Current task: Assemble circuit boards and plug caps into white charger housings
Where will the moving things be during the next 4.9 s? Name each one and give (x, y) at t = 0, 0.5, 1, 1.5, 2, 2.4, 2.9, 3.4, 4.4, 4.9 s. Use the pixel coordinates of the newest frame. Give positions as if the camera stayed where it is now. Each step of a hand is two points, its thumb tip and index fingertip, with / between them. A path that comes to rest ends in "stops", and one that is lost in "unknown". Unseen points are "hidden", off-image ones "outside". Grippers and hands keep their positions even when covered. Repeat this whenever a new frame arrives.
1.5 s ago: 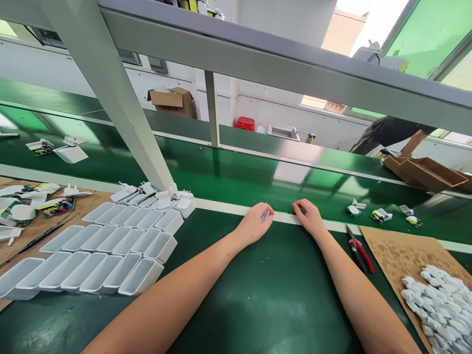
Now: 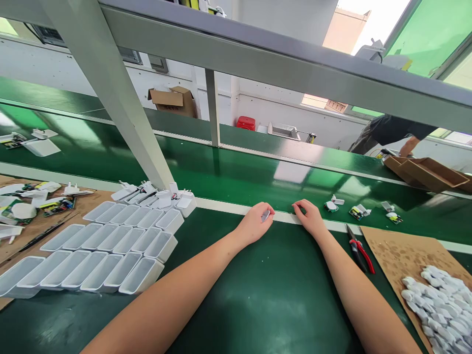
right hand: (294, 206)/(293, 210) (294, 206)/(293, 211) (293, 207)/(291, 211) (293, 207)/(292, 211) (292, 208)/(290, 211) (292, 208)/(290, 211) (293, 208)/(291, 211) (295, 207)/(292, 210) (296, 204)/(294, 190) (277, 206)/(273, 197)

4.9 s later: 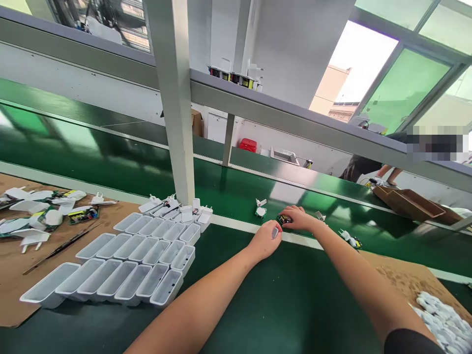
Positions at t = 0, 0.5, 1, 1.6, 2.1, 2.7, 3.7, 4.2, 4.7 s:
white charger housing: (275, 232) (276, 234) (278, 236) (287, 249) (293, 259) (294, 269) (292, 277) stops
circuit board with white plug cap: (260, 208) (252, 206) (251, 197) (308, 252) (323, 261) (319, 262) (308, 271) stops
left hand: (279, 234)/(281, 235) (281, 236)/(282, 236) (282, 240)/(284, 238) (292, 264)/(294, 241) (303, 279)/(298, 258) (304, 291)/(297, 264) (299, 292)/(297, 269) (302, 295)/(297, 271) (304, 296)/(299, 270)
right hand: (284, 226)/(279, 217) (257, 207)/(261, 205) (242, 202)/(249, 199) (311, 249)/(305, 245) (321, 259)/(319, 259) (322, 276)/(315, 263) (307, 293)/(312, 276) (306, 293)/(313, 275) (308, 290)/(315, 278)

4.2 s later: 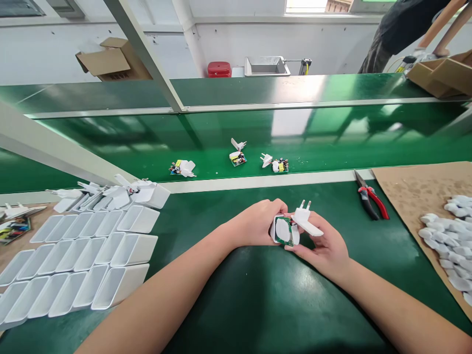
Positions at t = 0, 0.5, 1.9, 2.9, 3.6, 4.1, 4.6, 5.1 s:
white charger housing: (277, 230) (277, 230) (278, 228) (279, 228) (278, 218) (276, 213) stops
circuit board with white plug cap: (287, 229) (287, 230) (288, 228) (287, 227) (286, 213) (280, 206) stops
left hand: (288, 245)/(282, 221) (290, 247)/(285, 220) (289, 249)/(285, 220) (289, 247)/(285, 221) (294, 241)/(283, 210) (292, 230)/(281, 208) (286, 230)/(279, 210) (285, 230)/(277, 212)
right hand: (290, 247)/(296, 229) (291, 245)/(298, 234) (290, 244)/(300, 235) (289, 243)/(295, 234) (284, 243)/(288, 213) (285, 243)/(283, 211) (287, 240)/(275, 217) (285, 242)/(274, 217)

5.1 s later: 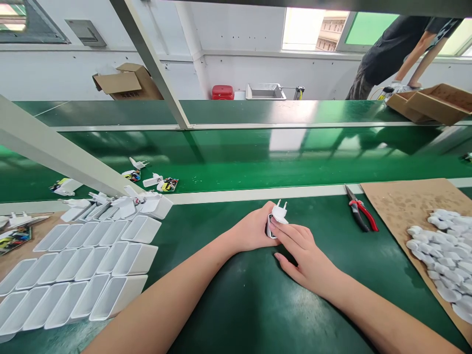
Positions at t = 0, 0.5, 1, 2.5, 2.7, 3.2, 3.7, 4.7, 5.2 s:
white charger housing: (271, 227) (271, 228) (273, 229) (273, 227) (274, 227) (268, 215) (266, 215) (273, 223) (279, 222)
circuit board with white plug cap: (277, 217) (278, 218) (280, 220) (279, 219) (279, 219) (269, 207) (268, 207) (284, 215) (285, 209)
left hand: (282, 240)/(275, 223) (281, 241)/(275, 223) (284, 244)/(278, 225) (283, 243)/(280, 221) (286, 243)/(278, 222) (285, 230)/(274, 214) (283, 229)/(272, 213) (284, 238)/(281, 214) (288, 236)/(282, 212)
right hand: (282, 253)/(272, 227) (283, 254)/(272, 230) (283, 256)/(274, 233) (286, 253)/(275, 237) (288, 252)/(277, 237) (292, 248)/(282, 237) (293, 235)/(287, 228) (286, 238)/(283, 222) (290, 229)/(282, 224)

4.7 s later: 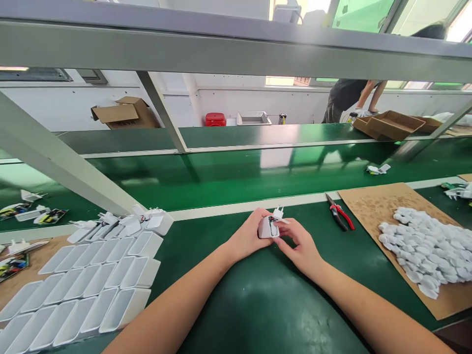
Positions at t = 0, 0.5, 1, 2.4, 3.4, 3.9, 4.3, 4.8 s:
white charger housing: (266, 228) (271, 227) (273, 229) (278, 224) (289, 235) (306, 209) (280, 241) (275, 238)
circuit board with white plug cap: (275, 220) (276, 215) (278, 211) (285, 208) (289, 220) (317, 194) (280, 228) (272, 225)
left hand: (277, 241)/(273, 220) (280, 239)/(274, 218) (280, 239)/(274, 221) (280, 236)/(273, 222) (258, 208)/(261, 214) (251, 204)/(258, 211) (245, 202)/(255, 208) (244, 202)/(254, 208)
right hand: (278, 240)/(275, 226) (281, 231)/(274, 228) (281, 230)/(277, 222) (284, 228)/(285, 219) (297, 240)/(290, 233) (312, 229)/(307, 218) (292, 248)/(282, 239) (289, 242)/(280, 234)

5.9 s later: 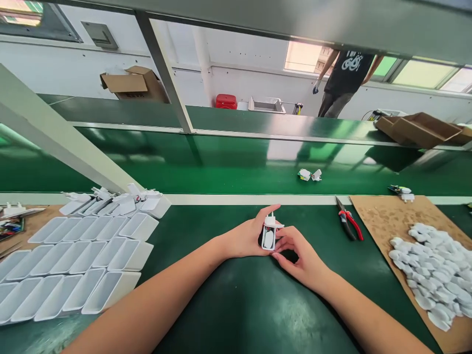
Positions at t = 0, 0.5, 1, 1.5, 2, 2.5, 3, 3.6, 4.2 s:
white charger housing: (268, 238) (269, 242) (272, 242) (267, 230) (265, 228) (264, 228) (265, 230) (267, 232) (268, 234)
circuit board with white plug cap: (269, 229) (271, 233) (273, 233) (267, 221) (265, 218) (264, 220) (265, 220) (268, 222) (271, 223)
red-handled pliers: (348, 218) (348, 218) (348, 218) (343, 214) (344, 213) (319, 241) (308, 271) (294, 258) (294, 258)
left hand: (276, 255)/(279, 205) (276, 259)/(282, 211) (275, 256)/(282, 212) (274, 244)/(273, 205) (272, 244)/(271, 205) (272, 244)/(271, 205) (272, 244)/(272, 206) (265, 243)/(274, 212) (261, 238)/(275, 214)
right hand: (278, 256)/(275, 238) (279, 256)/(275, 239) (281, 253)/(278, 238) (340, 224)/(345, 222) (340, 223)/(348, 226) (317, 247)/(319, 253) (310, 283)/(302, 280) (303, 270)/(302, 273) (306, 270)/(305, 271)

